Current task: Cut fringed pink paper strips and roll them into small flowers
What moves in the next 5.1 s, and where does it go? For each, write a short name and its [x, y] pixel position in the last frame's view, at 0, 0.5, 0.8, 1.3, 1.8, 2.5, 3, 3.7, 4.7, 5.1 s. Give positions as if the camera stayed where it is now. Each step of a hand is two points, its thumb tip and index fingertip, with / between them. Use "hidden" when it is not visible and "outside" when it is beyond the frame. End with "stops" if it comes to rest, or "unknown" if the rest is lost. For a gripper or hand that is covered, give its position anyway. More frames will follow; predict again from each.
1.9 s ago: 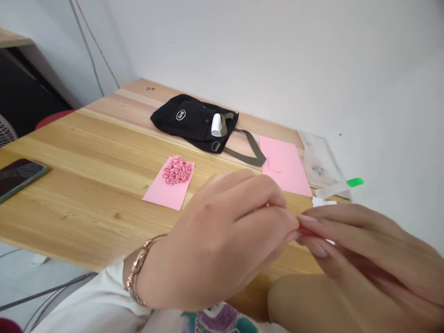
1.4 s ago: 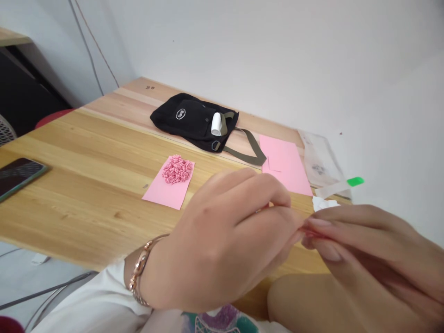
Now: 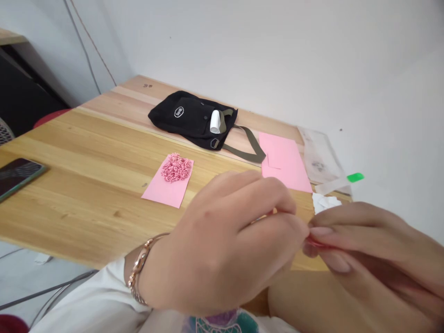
small rolled pink paper flower: [314, 244] [317, 245] [318, 248] [321, 249] [322, 249] [327, 261] stops
left hand: [282, 215]/[282, 246] [282, 215]/[284, 244] [287, 217]/[285, 244] [289, 224]/[291, 250] [288, 226]/[294, 248] [293, 231]/[294, 255] [289, 230]/[291, 257] [291, 231]/[283, 261] [295, 223]/[297, 252] [294, 219]/[289, 258]
right hand: [323, 248]/[309, 237] [317, 238]/[312, 240] [323, 250]/[316, 245] [336, 255]/[322, 248] [322, 255]/[319, 252] [331, 265]/[322, 257] [327, 257]/[319, 254] [320, 250]/[324, 255] [332, 261]/[325, 256] [329, 269]/[323, 255]

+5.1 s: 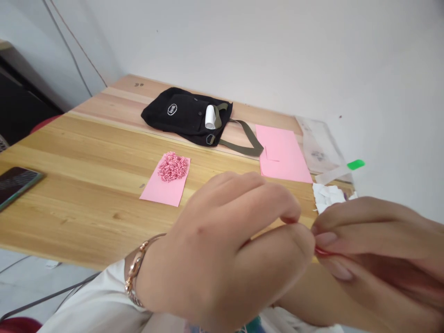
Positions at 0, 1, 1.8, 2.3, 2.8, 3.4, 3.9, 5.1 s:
small rolled pink paper flower: [321, 252] [313, 249] hidden [299, 275] [311, 254] [334, 254] [336, 253] [342, 255]
left hand: [284, 212]/[282, 253] [301, 238]/[305, 257] [313, 274]/[291, 278] [313, 270]/[290, 281] [300, 251]/[309, 270] unknown

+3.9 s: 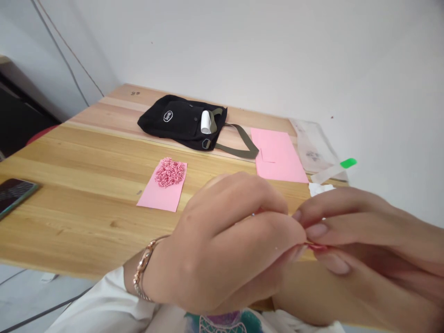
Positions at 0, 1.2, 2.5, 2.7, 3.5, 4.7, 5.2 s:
small rolled pink paper flower: [314, 246] [316, 247] [321, 240] [321, 237] [293, 215] [304, 218] [302, 218]
left hand: [300, 230]/[298, 258] [292, 222]/[290, 256] unknown

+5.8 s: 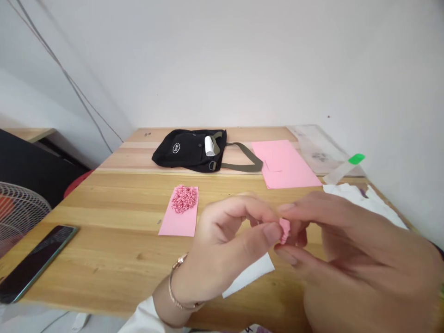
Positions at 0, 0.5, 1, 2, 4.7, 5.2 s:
small rolled pink paper flower: [284, 230] [287, 231] [291, 231] [291, 229] [296, 203] [295, 201]
left hand: [282, 226]/[287, 238] [285, 231]/[293, 235] [289, 235]/[290, 235] [283, 234]/[290, 231] [276, 242]/[311, 213] [284, 244]/[312, 212]
right hand: [279, 239]/[275, 219] [284, 235]/[284, 230] [289, 236]/[286, 232] [292, 226]/[289, 233] unknown

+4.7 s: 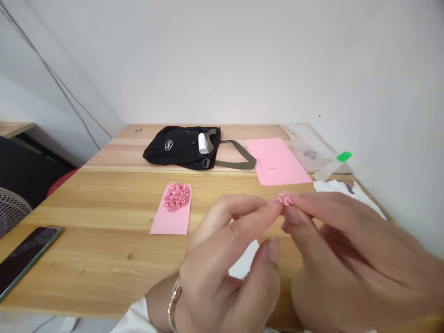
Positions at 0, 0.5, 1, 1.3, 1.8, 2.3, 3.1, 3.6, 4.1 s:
small rolled pink paper flower: [285, 200] [285, 197] [296, 203] [297, 226] [293, 249] [290, 247] [256, 209] [245, 197] [248, 197]
left hand: [265, 239]/[299, 210] [273, 241]/[301, 209] [276, 244]/[310, 219] [284, 229]/[278, 219] [302, 246]/[286, 233] [292, 241]/[286, 230] [242, 209]/[257, 201] [238, 203]/[256, 197] [243, 198]/[258, 208]

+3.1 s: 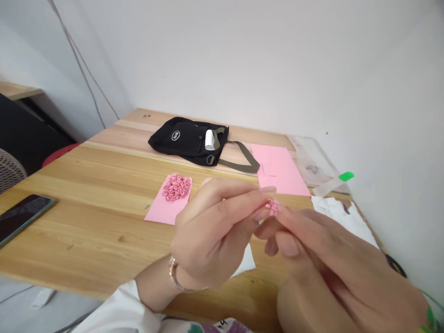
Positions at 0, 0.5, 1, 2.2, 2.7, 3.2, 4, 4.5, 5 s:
small rolled pink paper flower: [273, 207] [263, 194] [264, 195] [289, 211] [288, 217] [293, 236] [293, 231] [292, 235] [299, 256]
left hand: [257, 205]/[275, 199] [254, 199]/[275, 195] [259, 195]/[274, 207] [285, 215]/[303, 221] [283, 220]/[299, 227] [292, 248]/[292, 244] [293, 240]/[296, 236] [287, 240]/[291, 240] [298, 262]/[301, 263]
right hand: [280, 236]/[257, 216] [277, 240]/[249, 215] [286, 247]/[263, 219] [287, 206]/[285, 200] [285, 211]/[282, 207] [288, 231]/[281, 222] [282, 222]/[295, 228] [282, 223]/[296, 229] [284, 241]/[299, 242]

